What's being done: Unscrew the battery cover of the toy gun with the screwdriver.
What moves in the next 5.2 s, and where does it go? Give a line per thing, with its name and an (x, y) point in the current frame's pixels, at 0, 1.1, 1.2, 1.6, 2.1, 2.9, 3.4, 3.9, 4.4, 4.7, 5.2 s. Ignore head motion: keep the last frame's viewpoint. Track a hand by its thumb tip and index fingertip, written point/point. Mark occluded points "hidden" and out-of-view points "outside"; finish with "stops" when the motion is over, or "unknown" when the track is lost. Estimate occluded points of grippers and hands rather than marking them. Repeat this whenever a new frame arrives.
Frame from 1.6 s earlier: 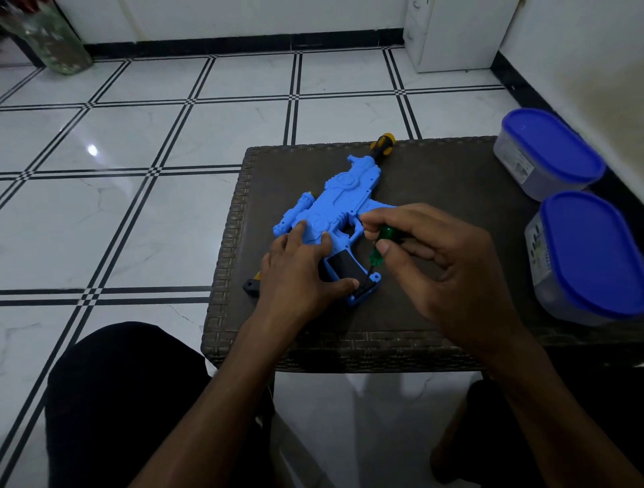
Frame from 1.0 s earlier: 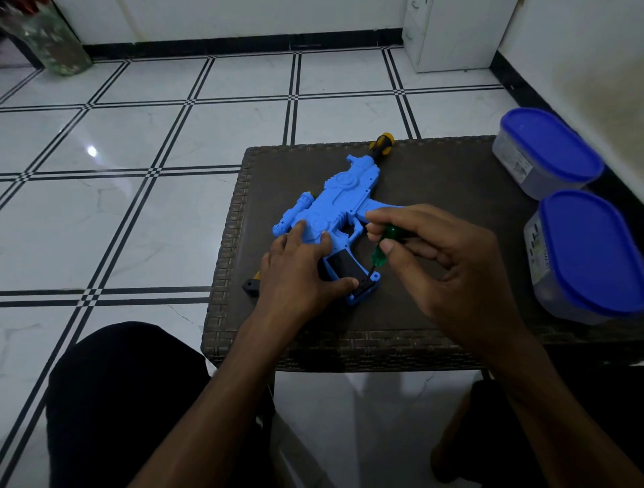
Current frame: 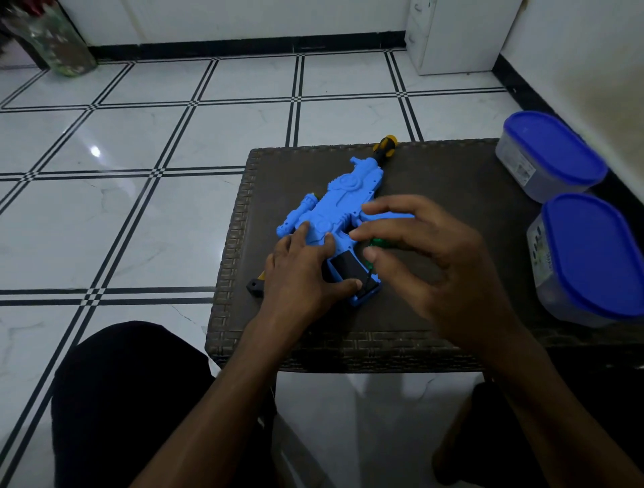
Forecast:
green-handled screwdriver: (370, 257) (383, 256) (380, 257) (382, 256) (387, 257) (381, 259) (380, 259) (381, 257) (376, 258) stops
right hand: (372, 250)/(358, 231) (375, 251)/(369, 221) (379, 250)/(375, 209) (375, 250)/(369, 230) (390, 245)/(382, 220) (370, 251)/(365, 233) (370, 254)/(366, 235) (370, 251)/(371, 221) (367, 247)/(370, 228) (386, 244)/(371, 230) (381, 241)/(382, 198)

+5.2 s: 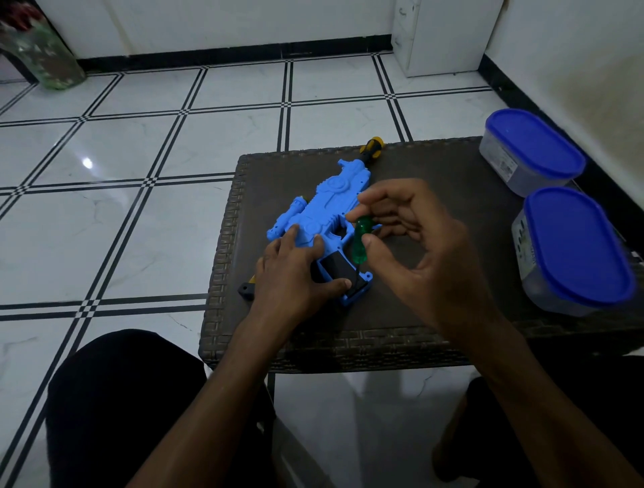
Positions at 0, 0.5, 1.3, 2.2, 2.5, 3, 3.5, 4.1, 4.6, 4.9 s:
green-handled screwdriver: (359, 254) (360, 253) (360, 252) (355, 254) (358, 254) (360, 255) (358, 254) (367, 251) (385, 239) (435, 215)
right hand: (365, 239)/(362, 197) (367, 239)/(365, 198) (359, 251)/(352, 241) (349, 250)/(341, 234) (359, 239)/(348, 215) (364, 243)/(351, 217) (363, 243)/(347, 221) (372, 240)/(359, 216) (396, 225)/(385, 204) (446, 205)/(448, 178)

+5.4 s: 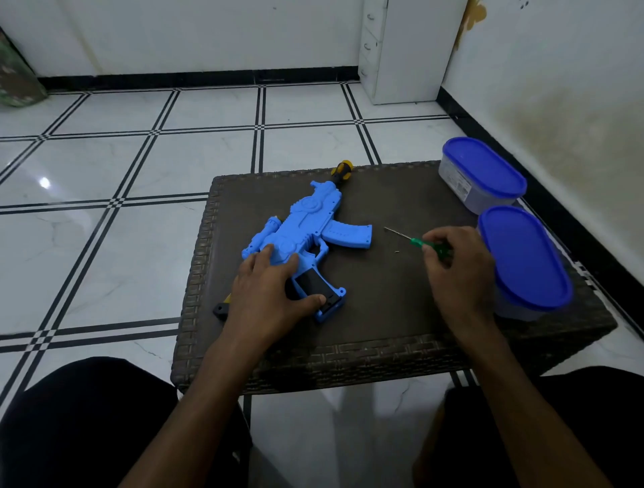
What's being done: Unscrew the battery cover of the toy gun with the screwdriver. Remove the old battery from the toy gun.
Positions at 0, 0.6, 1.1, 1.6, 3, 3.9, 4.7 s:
blue toy gun: (297, 233) (298, 232) (294, 234) (284, 242) (281, 238) stops
green-handled screwdriver: (418, 241) (415, 251) (415, 251) (415, 251) (363, 264) (355, 261) (356, 269)
black battery cover: (316, 289) (319, 294) (315, 294) (360, 274) (375, 285) stops
left hand: (323, 297)/(298, 250) (303, 298)/(311, 258) (304, 290)/(295, 251) (302, 295)/(288, 260) (325, 308)/(321, 282) stops
right hand: (427, 248)/(429, 237) (319, 325)/(312, 271) (316, 319)/(308, 286) (367, 295)/(361, 269) (379, 266)/(375, 257) (355, 251)/(357, 247) (356, 257)/(358, 257)

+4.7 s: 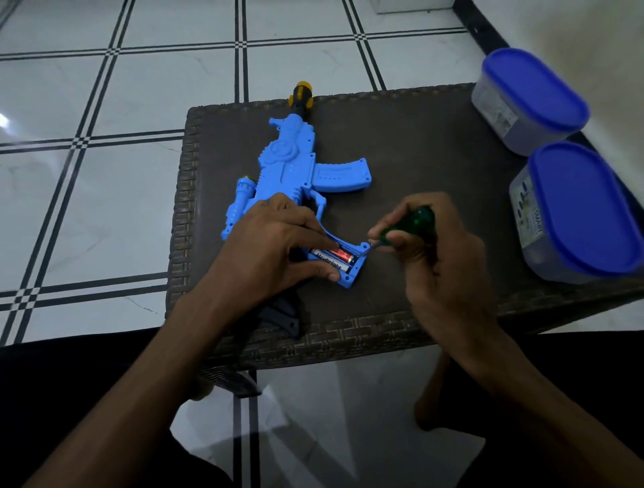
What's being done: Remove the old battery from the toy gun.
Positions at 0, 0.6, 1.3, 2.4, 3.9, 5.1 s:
green-handled screwdriver: (392, 234) (437, 236) (366, 214) (357, 238) (387, 231) (371, 230)
red battery: (341, 255) (341, 255) (334, 250) (341, 250) hidden (419, 192)
left hand: (343, 274)/(338, 246) (341, 276)/(338, 242) (331, 274)/(329, 224) (332, 271)/(329, 222) (333, 274)/(328, 255) (334, 272)/(331, 251)
right hand: (390, 218)/(391, 216) (459, 206)/(449, 209) (348, 264)/(354, 229) (339, 259)/(344, 236) (388, 204)/(389, 201) (358, 214)/(360, 214)

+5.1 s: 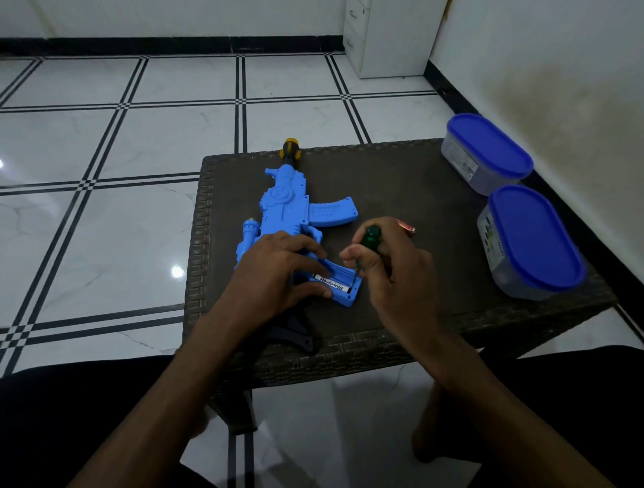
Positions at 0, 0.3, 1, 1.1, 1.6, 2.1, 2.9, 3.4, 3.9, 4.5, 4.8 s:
blue toy gun: (284, 224) (283, 225) (283, 226) (283, 226) (284, 226) (282, 225) (282, 223) (282, 224) (286, 223) (286, 188) (286, 192)
green-handled screwdriver: (365, 252) (368, 253) (370, 251) (374, 252) (424, 265) (365, 253) (411, 225) (442, 206) (397, 233) (381, 252) (380, 246)
white battery: (333, 284) (333, 284) (333, 284) (333, 284) (333, 284) (333, 284) (372, 235) (414, 216) (417, 219) (422, 223) (422, 223)
left hand: (334, 291)/(331, 274) (334, 291)/(329, 274) (334, 291)/(329, 275) (334, 291)/(329, 275) (334, 291)/(332, 273) (333, 292)/(329, 268) (334, 294)/(322, 258) (334, 291)/(316, 254) (319, 291)/(303, 221) (286, 267)/(305, 220) (282, 271)/(303, 225)
right hand: (354, 240)/(356, 240) (364, 229)/(363, 234) (370, 224)/(368, 232) (374, 227)/(372, 233) (444, 235)/(429, 236) (349, 293)/(347, 269) (374, 237)/(384, 230) (423, 217)/(432, 208) (395, 206)/(393, 209) (395, 238)/(391, 238) (394, 233)/(392, 234)

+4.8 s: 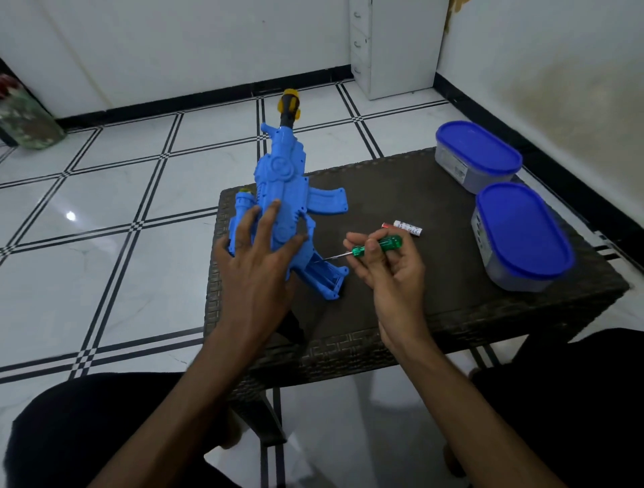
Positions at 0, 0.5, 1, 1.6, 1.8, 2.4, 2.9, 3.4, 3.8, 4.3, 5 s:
blue toy gun: (279, 212) (278, 216) (267, 222) (277, 226) (274, 227) (277, 226) (277, 223) (276, 220) (274, 224) (274, 222) (277, 215)
green-handled screwdriver: (359, 251) (360, 251) (346, 279) (356, 274) (359, 273) (347, 277) (356, 277) (352, 281) (352, 282) (347, 281) (355, 266)
right hand: (369, 238)/(369, 239) (372, 241)/(372, 243) (345, 289)/(348, 278) (363, 278)/(347, 267) (366, 279)/(351, 266) (350, 281)/(335, 267) (363, 282)/(345, 272) (359, 273)/(345, 273) (359, 275)/(346, 277) (355, 274)/(343, 276) (361, 261)/(344, 261)

